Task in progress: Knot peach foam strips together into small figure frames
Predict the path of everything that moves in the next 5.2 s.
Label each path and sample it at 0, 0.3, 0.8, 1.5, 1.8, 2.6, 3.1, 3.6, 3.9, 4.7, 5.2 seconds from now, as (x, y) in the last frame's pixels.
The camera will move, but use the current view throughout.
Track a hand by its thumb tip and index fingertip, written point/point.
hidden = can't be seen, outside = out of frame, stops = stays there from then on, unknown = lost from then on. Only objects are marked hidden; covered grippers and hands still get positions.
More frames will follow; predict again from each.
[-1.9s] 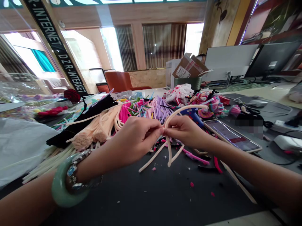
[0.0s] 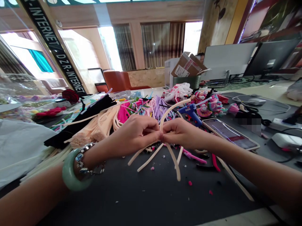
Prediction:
peach fuzzy strip figure frame: (161, 135) (161, 128) (163, 123) (165, 118) (165, 122) (163, 128) (164, 125) (162, 126) (163, 126) (163, 124) (162, 126)
left hand: (161, 133)/(154, 139) (161, 132)/(160, 139) (155, 142)/(160, 135) (154, 134)/(162, 125) (167, 132)/(168, 137) (167, 132)/(160, 144) (166, 134)/(162, 138) (160, 123)/(160, 132) (161, 122)/(159, 135) (163, 131)/(164, 130) (156, 131)/(154, 132)
right hand: (161, 137)/(173, 141) (159, 130)/(169, 136) (163, 122)/(170, 132) (166, 116)/(172, 126) (166, 119)/(169, 129) (162, 125)/(169, 134) (162, 123)/(172, 134) (161, 127)/(174, 132) (161, 130)/(169, 129) (161, 124)/(165, 127) (161, 124)/(164, 130)

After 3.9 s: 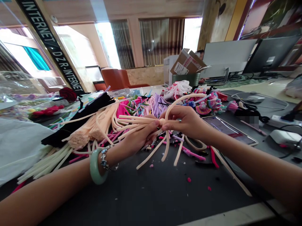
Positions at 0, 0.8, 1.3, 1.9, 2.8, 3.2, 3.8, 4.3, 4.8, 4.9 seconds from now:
peach fuzzy strip figure frame: (161, 123) (162, 121) (160, 123) (155, 136) (158, 123) (160, 123) (162, 122) (162, 119) (162, 121) (160, 126)
left hand: (159, 120)/(158, 132) (162, 129)/(162, 127) (154, 129)/(153, 130) (154, 124)/(145, 133) (151, 143)/(160, 130) (155, 122)/(156, 130) (162, 135)/(160, 145) (154, 142)/(164, 128) unknown
right hand: (160, 127)/(168, 126) (160, 121)/(164, 124) (160, 121)/(162, 128) (155, 136)/(169, 139) (158, 121)/(163, 130) (160, 121)/(166, 129) (160, 120)/(170, 128) (162, 116)/(168, 124) (162, 117)/(169, 125) (160, 123)/(171, 128)

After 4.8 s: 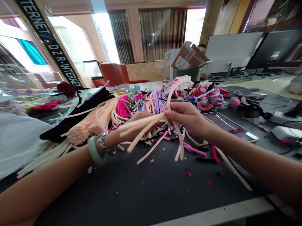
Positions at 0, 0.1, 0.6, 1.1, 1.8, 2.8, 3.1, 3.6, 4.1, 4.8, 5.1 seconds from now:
peach fuzzy strip figure frame: (163, 116) (160, 121) (159, 121) (162, 115) (159, 126) (161, 117) (162, 116) (162, 113) (162, 112) (162, 112) (163, 110)
right hand: (164, 111)/(170, 120) (161, 118)/(173, 123) (161, 120)/(173, 123) (162, 112)/(167, 121) (160, 125)/(174, 128) (161, 117)/(174, 123) (162, 114)/(166, 121) (163, 111)/(165, 119) (163, 111)/(167, 119) (162, 110)/(166, 121) (164, 107)/(168, 118)

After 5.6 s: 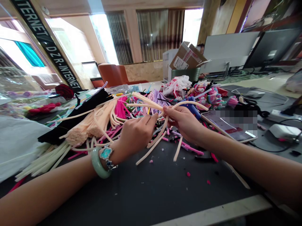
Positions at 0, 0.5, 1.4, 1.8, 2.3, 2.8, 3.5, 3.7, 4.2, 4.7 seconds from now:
peach fuzzy strip figure frame: (162, 110) (161, 113) (164, 121) (162, 120) (163, 124) (162, 133) (164, 135) (165, 134) (163, 134) (162, 128)
left hand: (153, 123)/(157, 115) (157, 119)/(157, 125) (168, 124)/(168, 132) (163, 122)/(164, 132) (163, 126)/(166, 134) (161, 133)/(159, 136) (159, 131)/(154, 137) (161, 134)/(156, 141) (158, 150)/(161, 148) (161, 143)/(164, 134)
right hand: (162, 107)/(165, 118) (161, 109)/(162, 119) (163, 117)/(167, 133) (162, 116)/(165, 132) (163, 117)/(166, 132) (161, 129)/(171, 141) (156, 140)/(175, 147) (158, 138)/(176, 144) (159, 136)/(162, 144) (163, 129)/(161, 135)

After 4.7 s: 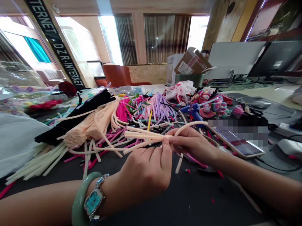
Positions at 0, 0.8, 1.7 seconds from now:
peach fuzzy strip figure frame: (166, 138) (172, 131) (164, 149)
left hand: (164, 155)/(168, 145) (167, 143)/(167, 145) (163, 146)/(159, 147)
right hand: (167, 139)/(165, 146) (174, 130)/(172, 139) (165, 151)/(179, 158)

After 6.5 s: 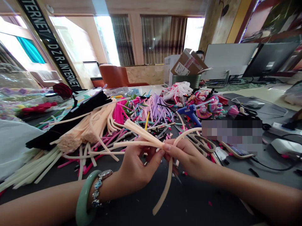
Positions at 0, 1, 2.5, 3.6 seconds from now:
peach fuzzy strip figure frame: (162, 146) (160, 147) (166, 139) (164, 138)
left hand: (162, 152)/(163, 151) (159, 151)/(159, 151) (163, 151)/(163, 152) (163, 151)/(161, 159)
right hand: (162, 145)/(170, 163) (160, 145)/(169, 164) (186, 114)/(170, 124) (158, 152)/(158, 148)

